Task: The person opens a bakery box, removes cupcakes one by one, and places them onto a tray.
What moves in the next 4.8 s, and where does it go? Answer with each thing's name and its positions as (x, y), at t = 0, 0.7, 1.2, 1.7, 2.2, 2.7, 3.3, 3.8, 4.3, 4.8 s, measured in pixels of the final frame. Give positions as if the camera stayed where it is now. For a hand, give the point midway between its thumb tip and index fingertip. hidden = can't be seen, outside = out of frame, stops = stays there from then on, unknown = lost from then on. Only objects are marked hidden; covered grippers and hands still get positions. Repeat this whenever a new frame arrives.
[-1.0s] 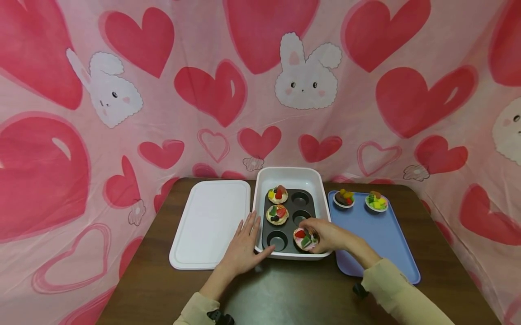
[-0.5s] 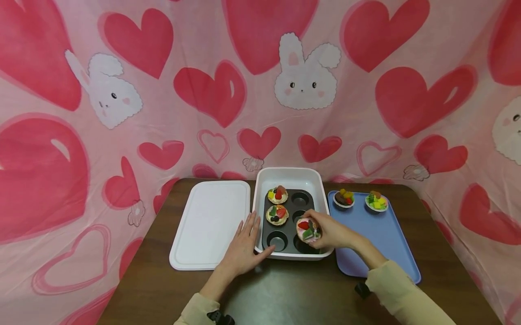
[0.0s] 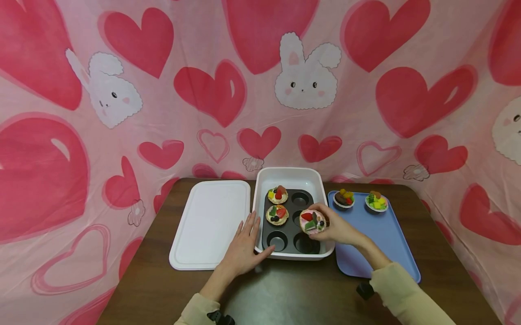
pink frosted fruit cupcake: (313, 222) (325, 216) (337, 216) (350, 220) (362, 222) (372, 224) (375, 225) stops
right hand: (309, 225) (325, 216) (335, 217) (348, 221) (363, 223) (375, 224) (379, 224) stops

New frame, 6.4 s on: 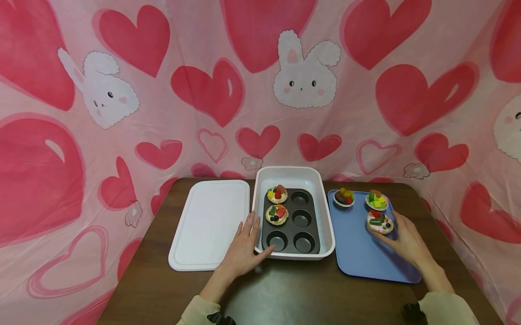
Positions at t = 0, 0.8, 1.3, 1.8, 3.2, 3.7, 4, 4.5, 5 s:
right hand: (388, 224) (378, 215) (358, 211) (339, 205) (283, 194) (276, 193) (274, 190) (274, 191) (276, 195)

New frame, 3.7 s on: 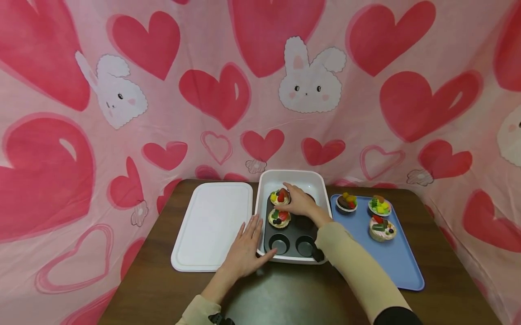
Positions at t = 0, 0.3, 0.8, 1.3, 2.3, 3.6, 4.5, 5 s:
cream cupcake with yellow fruit and strawberry: (279, 198) (279, 198) (279, 197) (279, 196) (279, 196) (283, 193) (296, 191) (308, 192)
right hand: (279, 196) (277, 193) (277, 193) (279, 198) (279, 202) (281, 197) (293, 192) (306, 193)

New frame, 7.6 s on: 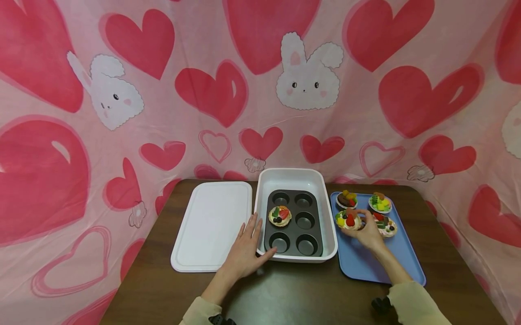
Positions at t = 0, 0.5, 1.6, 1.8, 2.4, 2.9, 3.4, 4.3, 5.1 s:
right hand: (351, 222) (351, 224) (352, 218) (351, 216) (335, 212) (305, 215) (285, 220) (278, 217) (278, 218)

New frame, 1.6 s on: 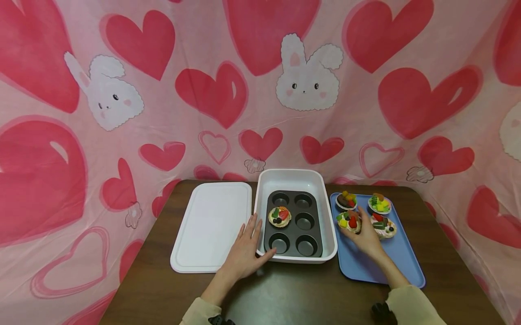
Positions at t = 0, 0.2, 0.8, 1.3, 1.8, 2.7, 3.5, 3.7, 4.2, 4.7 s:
cream cupcake with blueberries and mint leaf: (279, 217) (279, 217) (279, 217) (279, 217) (279, 217) (279, 217) (279, 217) (280, 217) (286, 207) (287, 205)
right hand: (352, 219) (350, 217) (335, 213) (305, 216) (284, 220) (277, 218) (278, 219) (278, 218) (283, 209) (287, 207)

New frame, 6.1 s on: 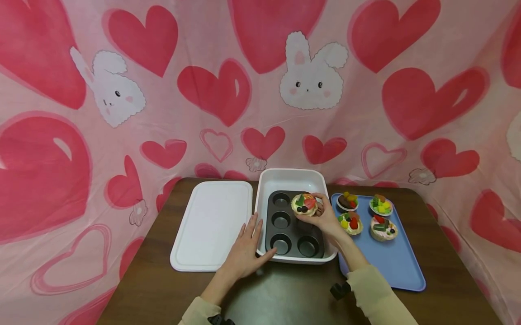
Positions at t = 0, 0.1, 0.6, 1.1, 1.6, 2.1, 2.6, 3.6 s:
cream cupcake with blueberries and mint leaf: (304, 205) (307, 207) (322, 215) (349, 226) (376, 241) (393, 254) (392, 258) (397, 261)
right hand: (306, 206) (308, 208) (324, 215) (350, 228) (378, 242) (396, 254) (395, 259) (403, 263)

